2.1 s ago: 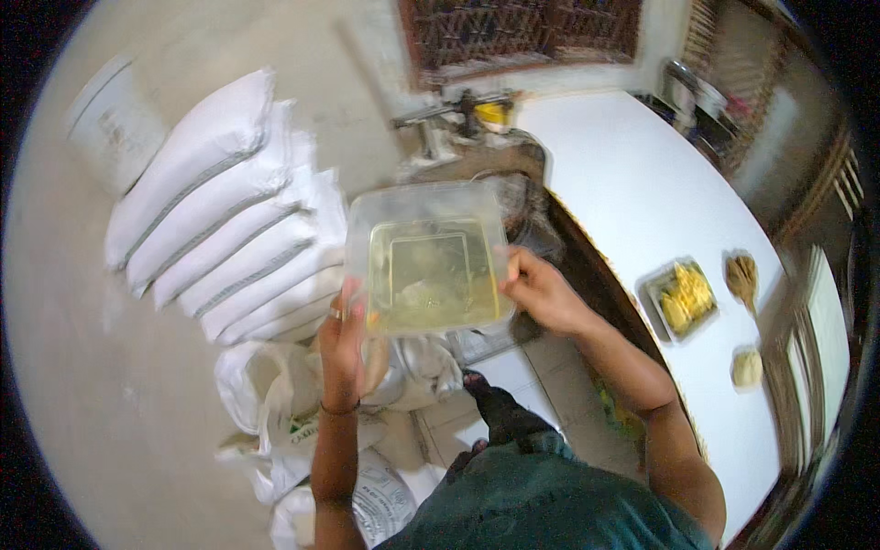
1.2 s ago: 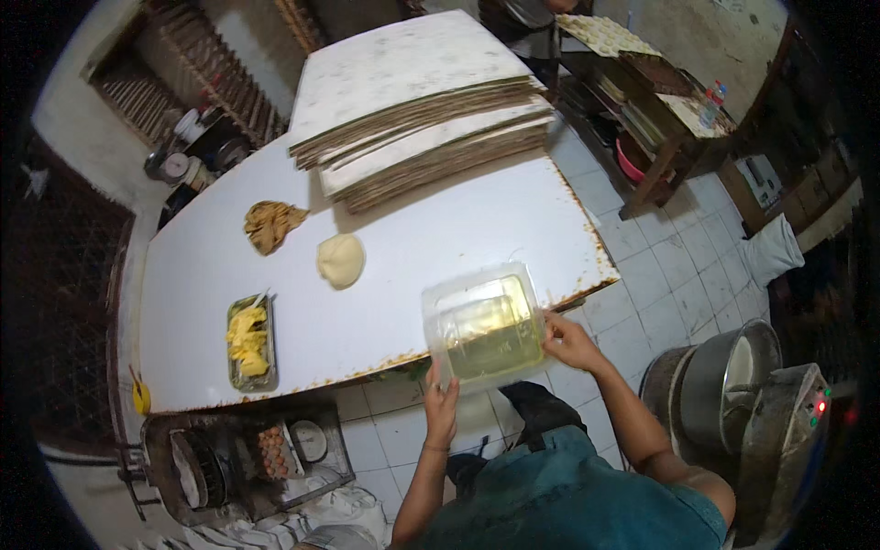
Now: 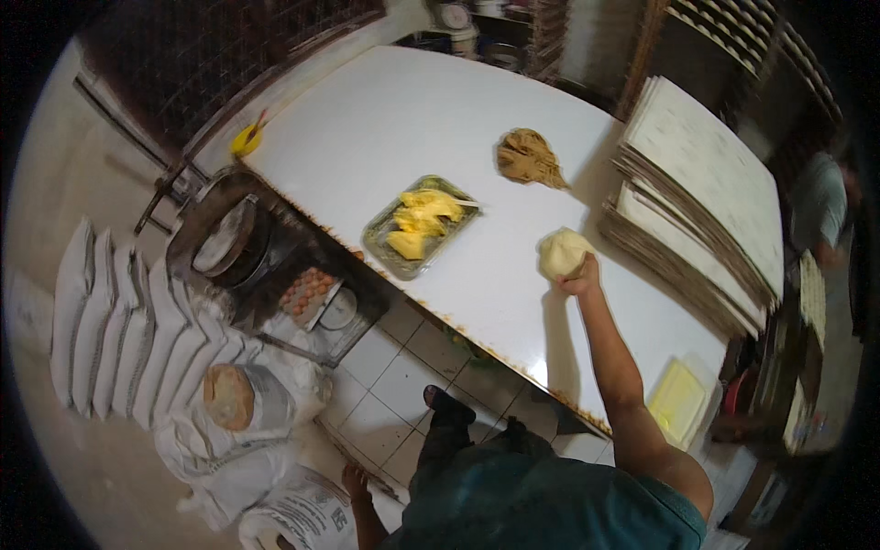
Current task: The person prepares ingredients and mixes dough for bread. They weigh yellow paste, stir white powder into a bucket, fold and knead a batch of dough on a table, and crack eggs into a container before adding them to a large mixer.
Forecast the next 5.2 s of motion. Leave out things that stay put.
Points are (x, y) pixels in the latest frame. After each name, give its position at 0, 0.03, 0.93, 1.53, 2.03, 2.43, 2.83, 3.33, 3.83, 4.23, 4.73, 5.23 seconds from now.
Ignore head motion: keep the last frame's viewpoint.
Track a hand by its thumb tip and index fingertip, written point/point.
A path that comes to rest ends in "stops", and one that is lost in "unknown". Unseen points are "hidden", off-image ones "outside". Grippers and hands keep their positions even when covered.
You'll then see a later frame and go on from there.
dough ball: (564, 254) (568, 252) (521, 200) stops
cardboard egg tray: (311, 296) (311, 296) (311, 296) (325, 310) (324, 320) (321, 330) (339, 352) (515, 352) (583, 312) stops
light brown egg: hidden hidden hidden hidden hidden (296, 337) (297, 350) (492, 325) (579, 280) (579, 274) (641, 296) (713, 365)
brown egg: hidden hidden hidden hidden hidden (318, 343) (324, 356) (501, 332) (574, 292) (578, 296) (652, 354) (696, 381)
brown egg: hidden hidden hidden hidden hidden (330, 336) (342, 355) (520, 344) (591, 302) (596, 302) stops
left hand: (352, 469)/(351, 466) (352, 480)/(353, 477) (326, 388)/(329, 387) (307, 328)/(311, 331) (319, 347)/(322, 352) (309, 366)/(319, 373) (298, 378)/(303, 380) (451, 339)/(444, 333) (529, 311)/(520, 291) (554, 299)/(569, 274) (610, 304)/(611, 311) (680, 357)/(677, 365)
right hand: (588, 252)/(570, 252) (589, 243)/(569, 243) (352, 332)/(355, 334) (328, 280)/(340, 277) (335, 300)/(354, 298) (361, 330)/(378, 330) (388, 386)/(406, 382) (545, 409)/(556, 409) (611, 364)/(622, 361) (572, 307)/(577, 288) (661, 353)/(656, 342) (701, 382)/(702, 373)

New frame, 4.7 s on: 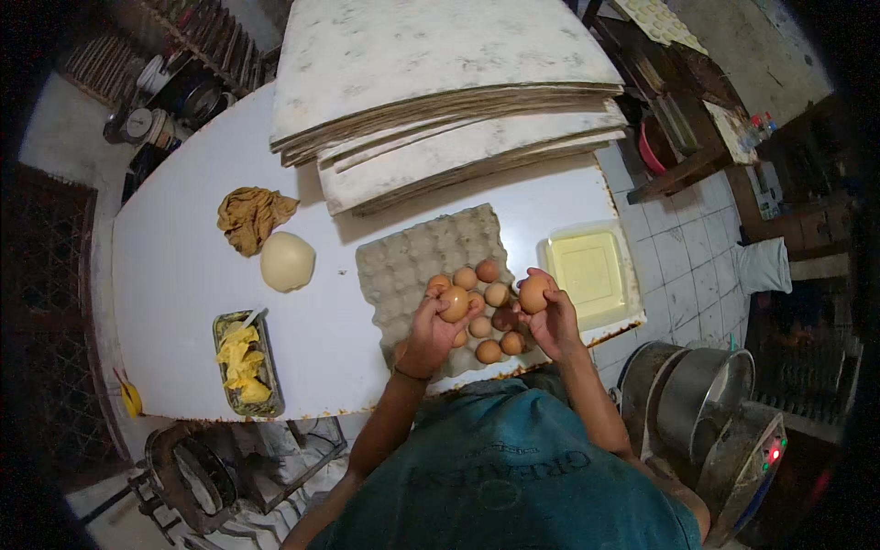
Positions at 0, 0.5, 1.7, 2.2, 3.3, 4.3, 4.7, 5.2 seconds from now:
light brown egg: (452, 302) (588, 276) (593, 270) (609, 270) (422, 292) stops
brown egg: (536, 293) (614, 272) (631, 257) (620, 266) (606, 271) (617, 279) (618, 275) (627, 268)
left hand: (444, 293)/(454, 290) (574, 261)/(578, 263) (575, 252)/(577, 255) (597, 255)/(593, 255) (428, 296)/(411, 282) (614, 285)/(608, 263) (608, 279)/(607, 256) (625, 266)/(617, 236)
right hand: (545, 288)/(532, 271) (620, 271)/(615, 253) (644, 249)/(628, 245) (639, 256)/(621, 252) (610, 279)/(610, 258) (630, 292)/(623, 266) (631, 288)/(625, 258) (628, 289)/(632, 259)

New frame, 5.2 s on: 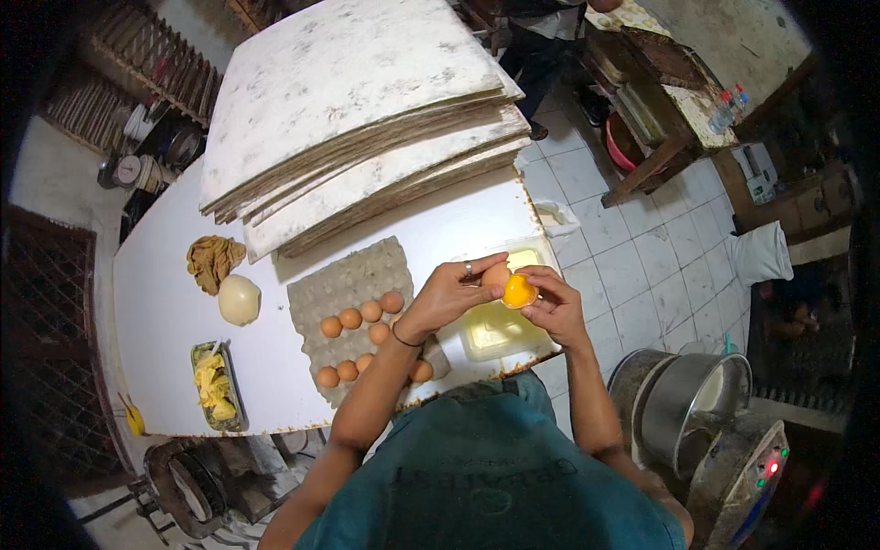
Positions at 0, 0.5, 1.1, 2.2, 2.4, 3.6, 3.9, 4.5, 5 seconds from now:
brown egg: (518, 290) (545, 283) (560, 287) (545, 297) (547, 298) (557, 301) (548, 308) (555, 304) (611, 292)
eggshell half: (495, 278) (476, 266) (500, 282) (509, 300) (508, 300) (496, 301) (504, 306) (518, 304) (470, 300)
left hand: (503, 291)/(504, 257) (488, 281)/(485, 249) (502, 304)/(515, 278) (512, 330)/(516, 275) (513, 330)/(516, 276) (493, 329)/(493, 273) (501, 333)/(506, 279) (522, 331)/(527, 275) (474, 313)/(465, 284)
right hand: (523, 313)/(524, 280) (546, 310)/(556, 274) (559, 314)/(569, 278) (549, 326)/(549, 290) (549, 326)/(548, 290) (556, 328)/(556, 286) (547, 334)/(552, 290) (555, 333)/(570, 285) (603, 322)/(627, 279)

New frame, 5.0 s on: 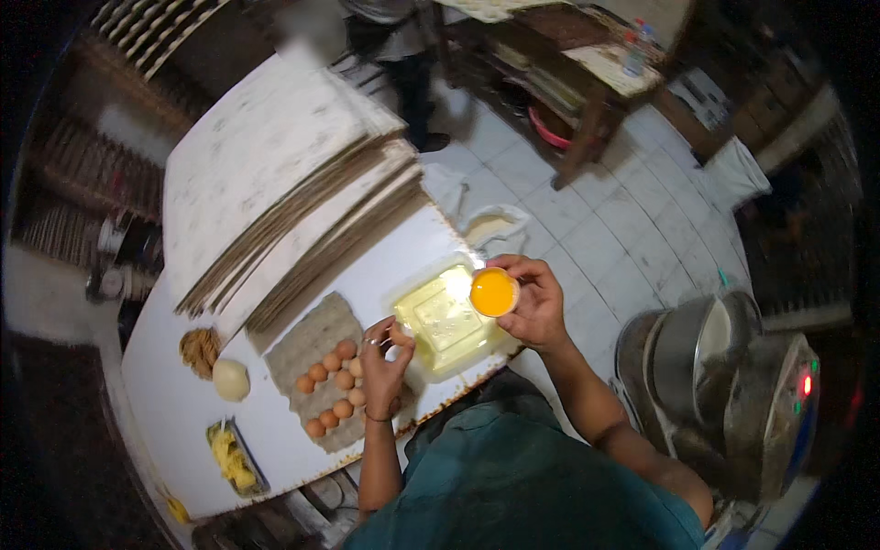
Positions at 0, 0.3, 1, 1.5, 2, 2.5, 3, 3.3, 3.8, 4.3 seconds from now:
brown egg: (494, 291) (640, 313) (741, 335) (728, 312) (729, 248) (752, 208) (733, 154) hidden hidden hidden
eggshell half: (400, 334) (435, 320) (610, 235) (633, 165) (707, 112) (724, 125) (711, 127) hidden hidden hidden
white rubbish sack: (736, 172) (736, 172) (736, 172) (736, 172) (736, 172) (736, 172) (736, 172) (736, 172) (716, 150) (707, 159)
left hand: (407, 344)/(391, 322) (433, 328)/(423, 303) (612, 235)/(604, 219) (632, 154)/(631, 161) (706, 104)/(706, 111) (724, 119)/(725, 123) (715, 130)/(711, 130) (716, 138)/(720, 137) (700, 151)/(699, 149) (696, 159)/(698, 161)
right hand: (497, 323)/(507, 274) (634, 335)/(653, 310) (736, 330)/(747, 331) (733, 318)/(730, 305) (733, 254)/(731, 244) (755, 213)/(753, 207) (742, 161)/(733, 160) (746, 152)/(739, 157) (637, 153)/(634, 149) (628, 127)/(627, 126)

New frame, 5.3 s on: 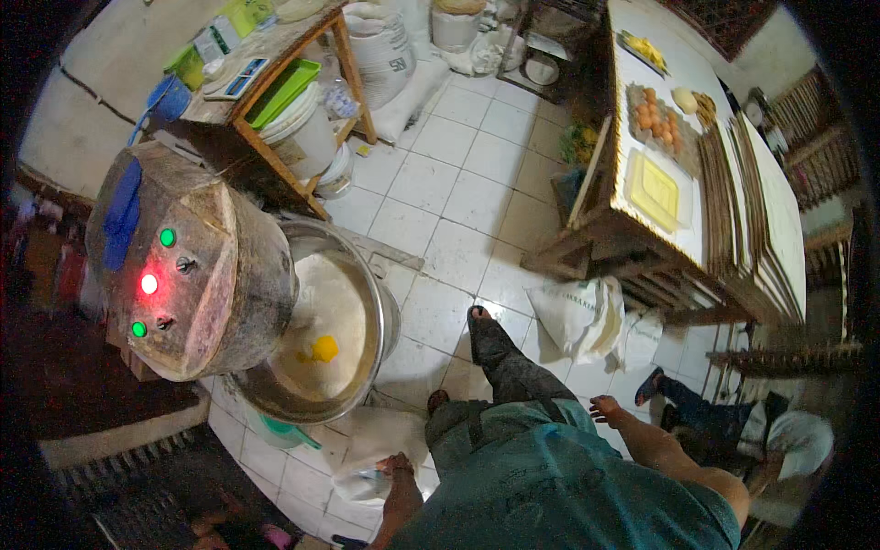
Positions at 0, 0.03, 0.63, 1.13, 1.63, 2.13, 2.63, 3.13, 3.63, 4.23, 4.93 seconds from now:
white rubbish sack: (374, 456) (374, 452) (450, 405) (454, 350) (476, 343) (485, 335) (553, 324) (592, 308) (597, 301) stops
left hand: (404, 462)/(398, 459) (402, 454)/(395, 451) (445, 361)/(445, 366) (419, 294)/(424, 293) (462, 266)/(463, 277) (511, 115)/(510, 118) (512, 143)/(509, 148) (501, 158)/(495, 165) (501, 127)/(499, 130) (653, 103)/(655, 109) (685, 150)/(692, 158)
right hand: (587, 392)/(586, 396) (587, 375)/(587, 379) (493, 149)/(492, 158) (379, 174)/(382, 178) (444, 301)/(442, 300) (511, 304)/(507, 309) (548, 264)/(553, 273) (527, 274)/(530, 286) (502, 246)/(493, 252) (682, 170)/(688, 172) (692, 178)/(696, 197)

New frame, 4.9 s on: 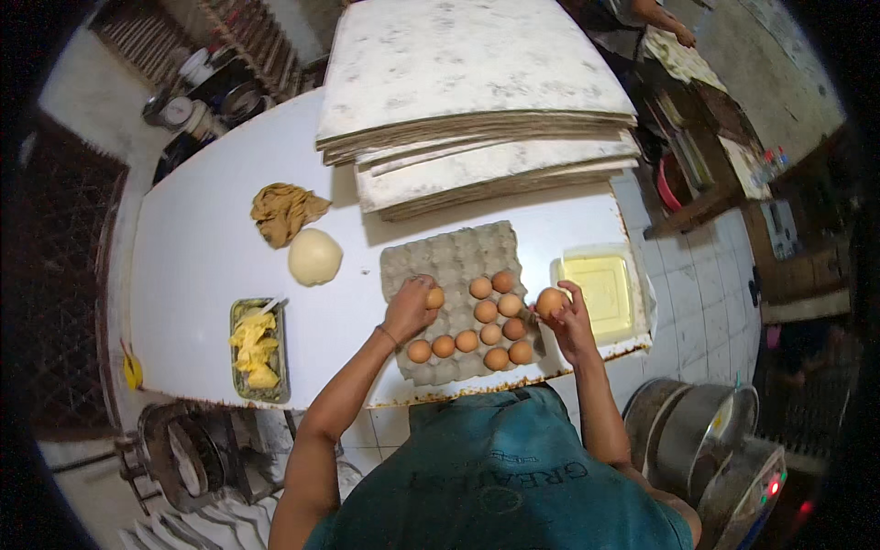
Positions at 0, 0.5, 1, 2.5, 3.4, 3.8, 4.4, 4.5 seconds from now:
light brown egg: (433, 297) (570, 300) (620, 281) (625, 280) (491, 290) (500, 281) (513, 280) (513, 280)
brown egg: (551, 302) (615, 302) (649, 282) (628, 283) (627, 292) (611, 296) (632, 286) (632, 283)
left hand: (429, 307)/(434, 290) (563, 280)/(566, 288) (601, 261)/(606, 268) (595, 269)/(596, 268) (498, 303)/(482, 279) (491, 294)/(485, 271) (624, 295)/(621, 276) (623, 292)/(619, 273)
right hand: (554, 309)/(557, 284) (628, 297)/(616, 289) (653, 278)/(643, 266) (638, 272)/(617, 269) (633, 295)/(629, 284) (616, 307)/(613, 285) (632, 297)/(631, 276) (634, 295)/(631, 274)

